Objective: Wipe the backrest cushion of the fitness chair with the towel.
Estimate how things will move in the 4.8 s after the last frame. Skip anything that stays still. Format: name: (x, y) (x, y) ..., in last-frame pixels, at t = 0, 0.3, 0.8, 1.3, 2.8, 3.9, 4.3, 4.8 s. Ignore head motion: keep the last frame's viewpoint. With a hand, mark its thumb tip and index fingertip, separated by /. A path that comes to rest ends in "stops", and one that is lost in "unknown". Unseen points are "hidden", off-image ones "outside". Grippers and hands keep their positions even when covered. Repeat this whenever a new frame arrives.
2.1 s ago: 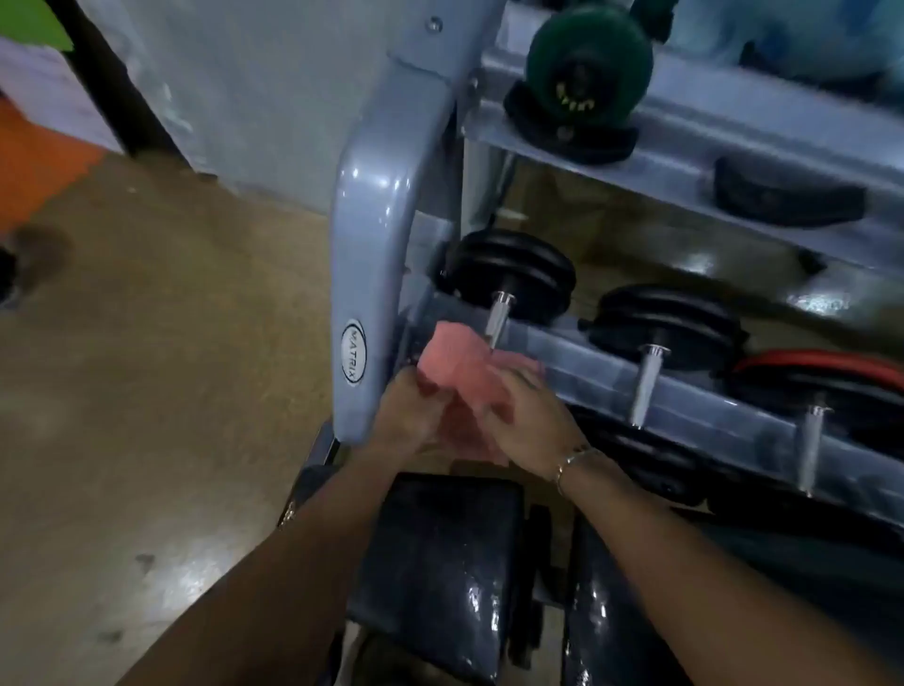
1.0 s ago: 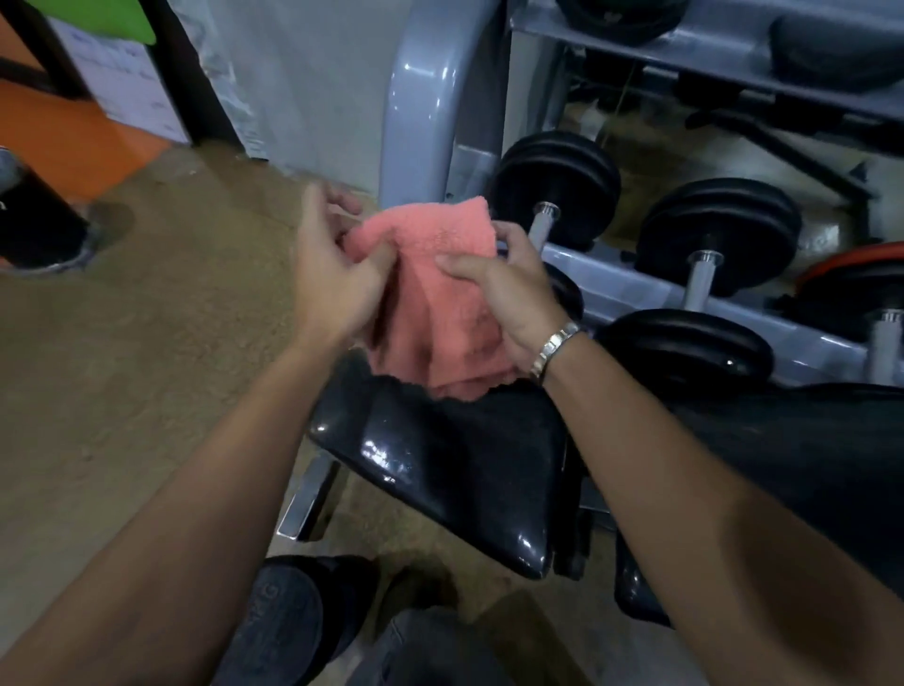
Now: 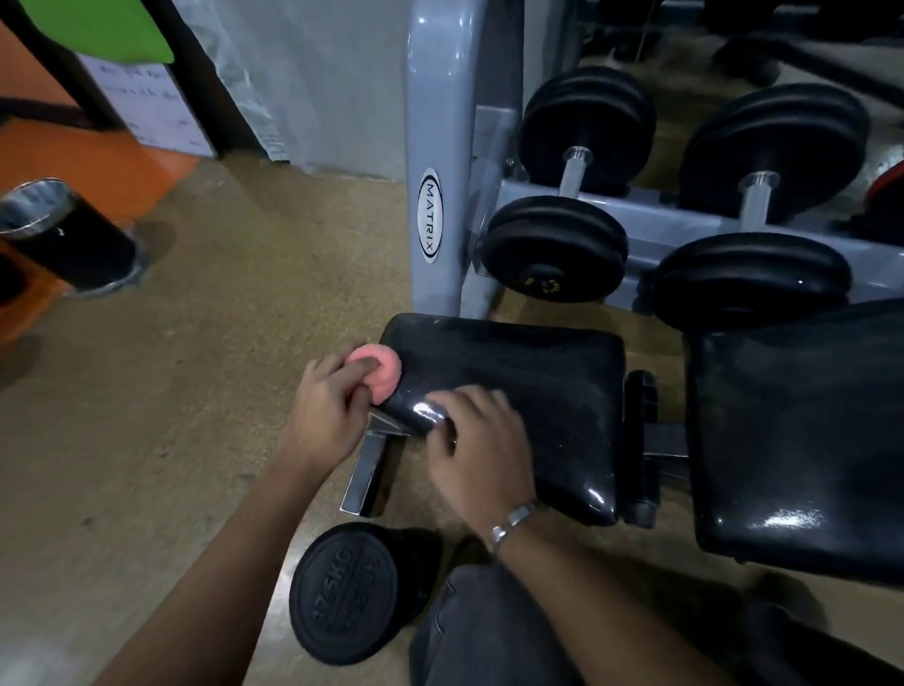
pink towel: (373, 371) (374, 363) (387, 377) (385, 337) (402, 337) (403, 371) (403, 378) (411, 395)
left hand: (357, 394)/(374, 374) (379, 381)/(374, 364) (369, 400)/(384, 378) (377, 338)/(388, 323) (429, 349)/(430, 337) (403, 379)/(403, 364) (424, 387)/(424, 371) (425, 408)/(428, 390)
right hand: (442, 426)/(429, 399) (502, 426)/(508, 380) (501, 432)/(509, 385) (500, 433)/(506, 385) (517, 422)/(514, 384) (549, 438)/(540, 396) stops

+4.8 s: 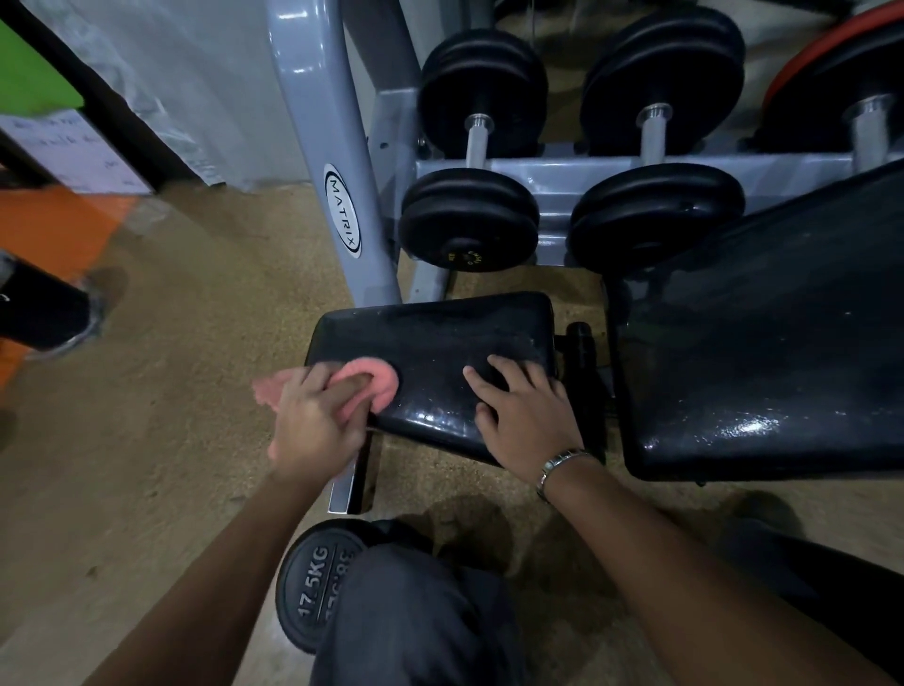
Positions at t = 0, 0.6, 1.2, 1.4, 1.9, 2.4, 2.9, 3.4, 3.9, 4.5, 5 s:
pink towel: (343, 388) (347, 398) (362, 396) (348, 383) (352, 378) (347, 363) (375, 331) (391, 320) (403, 308) (389, 355) (418, 400)
left hand: (358, 398)/(361, 380) (377, 412)/(385, 392) (400, 411)/(400, 391) (398, 381)/(395, 363) (375, 397)/(383, 375) (394, 374)/(402, 354) (402, 351)/(416, 333) (422, 347)/(438, 325) (412, 319)/(433, 304) (403, 374)/(421, 350) (438, 429)/(458, 403)
right hand: (484, 401)/(472, 363) (485, 405)/(473, 368) (486, 407)/(473, 370) (484, 406)/(472, 368) (486, 407)/(473, 369) (485, 411)/(472, 375) (505, 393)/(494, 359) (503, 396)/(490, 359) (506, 393)/(491, 354) (514, 394)/(492, 355) (551, 395)/(506, 358)

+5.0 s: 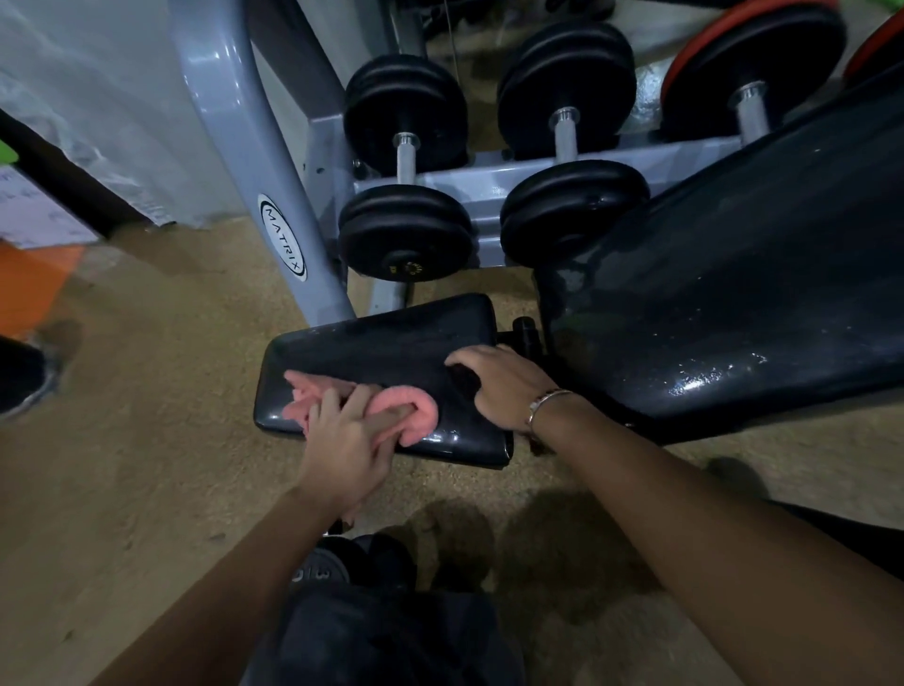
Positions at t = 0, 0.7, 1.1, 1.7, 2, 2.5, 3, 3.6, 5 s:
pink towel: (367, 410) (397, 422) (426, 413) (430, 402) (424, 383) (432, 370) (422, 332) (448, 310) (437, 311)
left hand: (390, 435)/(408, 408) (424, 427)/(430, 401) (464, 417)/(469, 394) (466, 416)/(465, 397) (467, 398)/(469, 377) (457, 381)/(478, 362) (464, 345)/(472, 319) (472, 327)/(489, 315) (463, 335)/(482, 329)
right hand: (492, 388)/(448, 360) (507, 369)/(463, 353) (507, 353)/(469, 344) (503, 348)/(467, 341) (495, 338)/(462, 329) (503, 335)/(487, 319) (535, 323)/(539, 299) (546, 326)/(545, 300) (538, 316)/(539, 299)

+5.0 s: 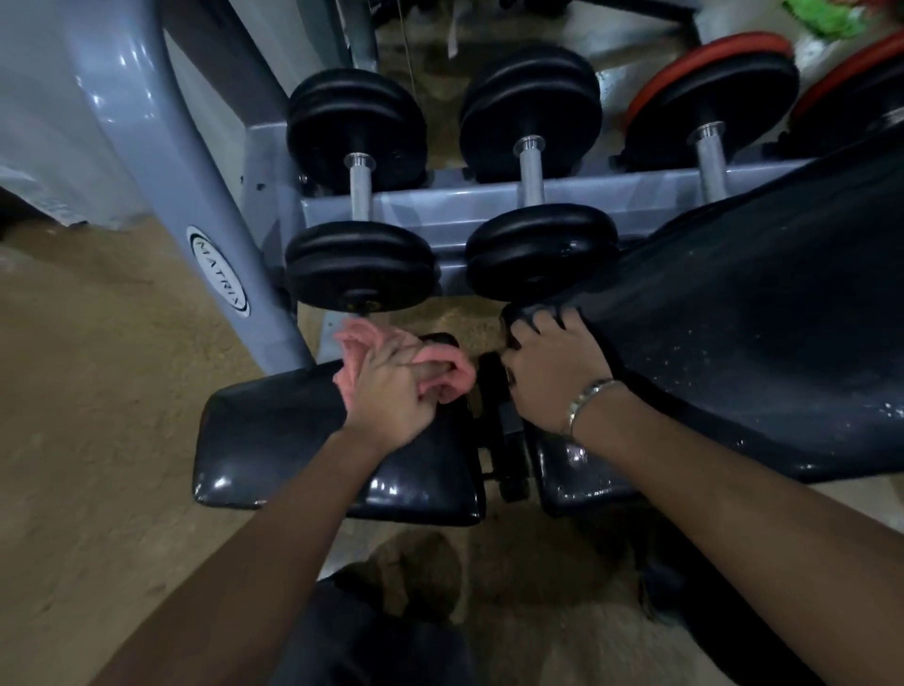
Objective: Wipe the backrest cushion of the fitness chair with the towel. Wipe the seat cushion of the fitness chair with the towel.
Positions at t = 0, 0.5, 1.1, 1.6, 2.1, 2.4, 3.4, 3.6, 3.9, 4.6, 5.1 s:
pink towel: (398, 365) (439, 479) (520, 604) (566, 532) (562, 524) (588, 494) (555, 466) (556, 453) (536, 419) (532, 349) (533, 353)
left hand: (428, 394)/(447, 382) (474, 531)/(500, 512) (502, 573)/(533, 546) (487, 491)/(468, 469) (484, 440)/(494, 437) (542, 433)/(537, 411) (547, 448)/(540, 413) (548, 398)/(552, 385) (538, 395)/(544, 380) (536, 306)/(550, 319) (548, 339)/(562, 346)
right hand: (509, 382)/(509, 358) (532, 454)/(522, 441) (542, 551)/(553, 497) (640, 511)/(642, 528) (599, 530)/(580, 510) (605, 538)/(599, 517) (752, 364)/(735, 339) (736, 372)/(726, 336) (736, 362)/(723, 332) (717, 358)/(704, 327) (731, 358)/(717, 329)

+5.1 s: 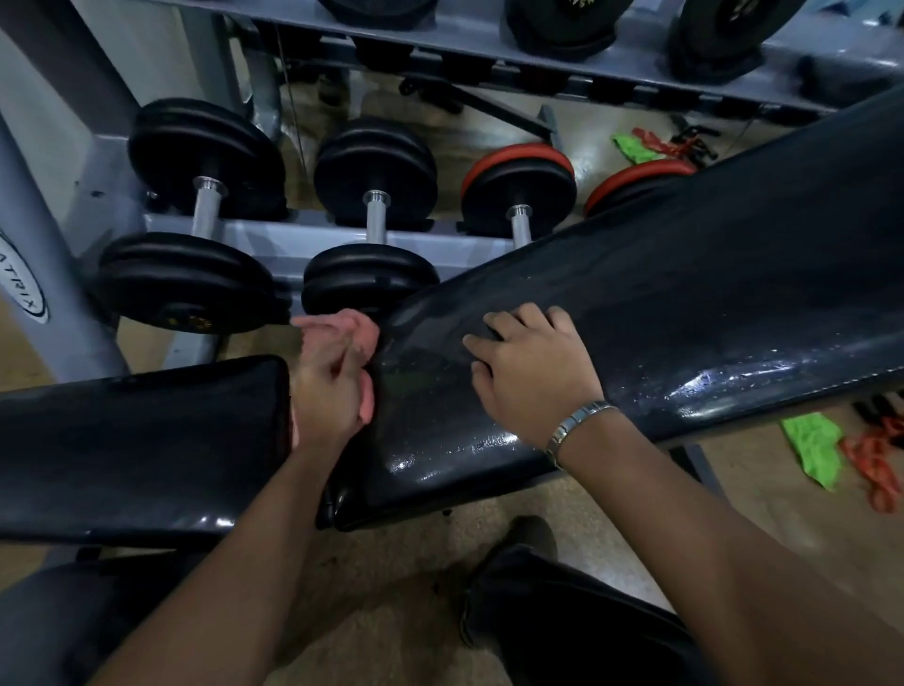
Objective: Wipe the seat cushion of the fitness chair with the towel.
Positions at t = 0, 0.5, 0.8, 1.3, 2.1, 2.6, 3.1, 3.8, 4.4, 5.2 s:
pink towel: (342, 361) (336, 369) (337, 373) (334, 410) (346, 456) (364, 477) (378, 466) (365, 440) (373, 463) (382, 398)
left hand: (356, 348)/(370, 357) (350, 372)/(361, 378) (361, 357)/(372, 368) (356, 409)/(367, 422) (388, 454)/(391, 434) (401, 503)/(408, 457) (423, 491)/(396, 427) (408, 409)/(403, 375) (412, 488)/(421, 444) (423, 401)/(433, 363)
right hand: (477, 362)/(477, 342) (482, 365)/(481, 346) (481, 365)/(483, 345) (480, 365)/(480, 345) (480, 366)/(480, 345) (481, 371)/(481, 348) (478, 366)/(477, 343) (480, 365)/(481, 345) (509, 349)/(485, 329) (511, 354)/(501, 348)

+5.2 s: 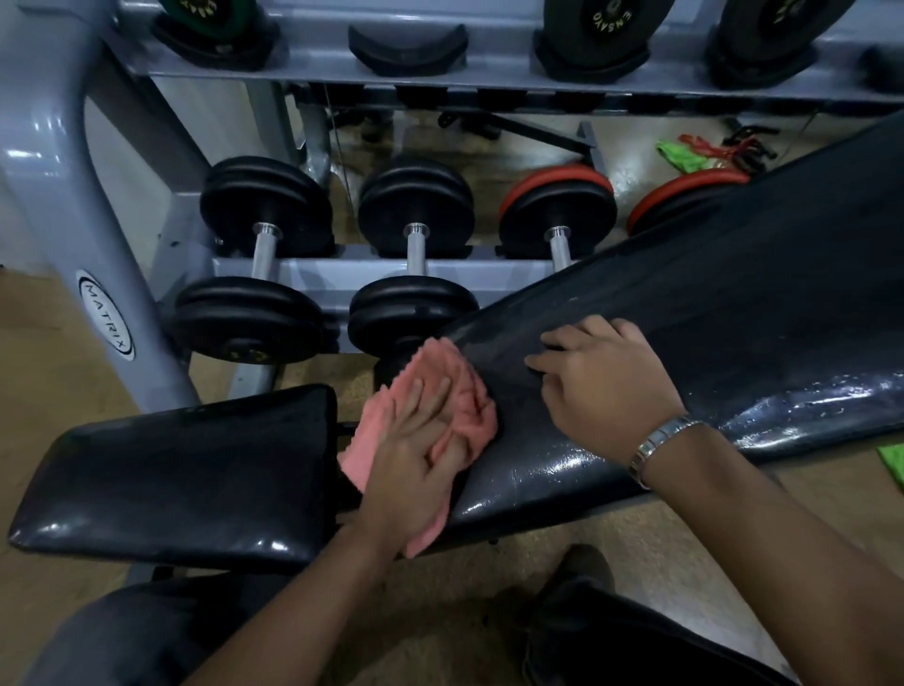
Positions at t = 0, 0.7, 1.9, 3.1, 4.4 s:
pink towel: (424, 427) (416, 372) (427, 366) (442, 370) (502, 423)
left hand: (464, 430)/(473, 391) (442, 339)/(456, 315) (447, 369)/(458, 324) (474, 360)/(469, 317) (553, 454)/(548, 390)
right hand: (551, 381)/(541, 375) (547, 392)/(545, 383) (558, 384)/(552, 376) (642, 390)/(635, 354) (645, 386)/(635, 354)

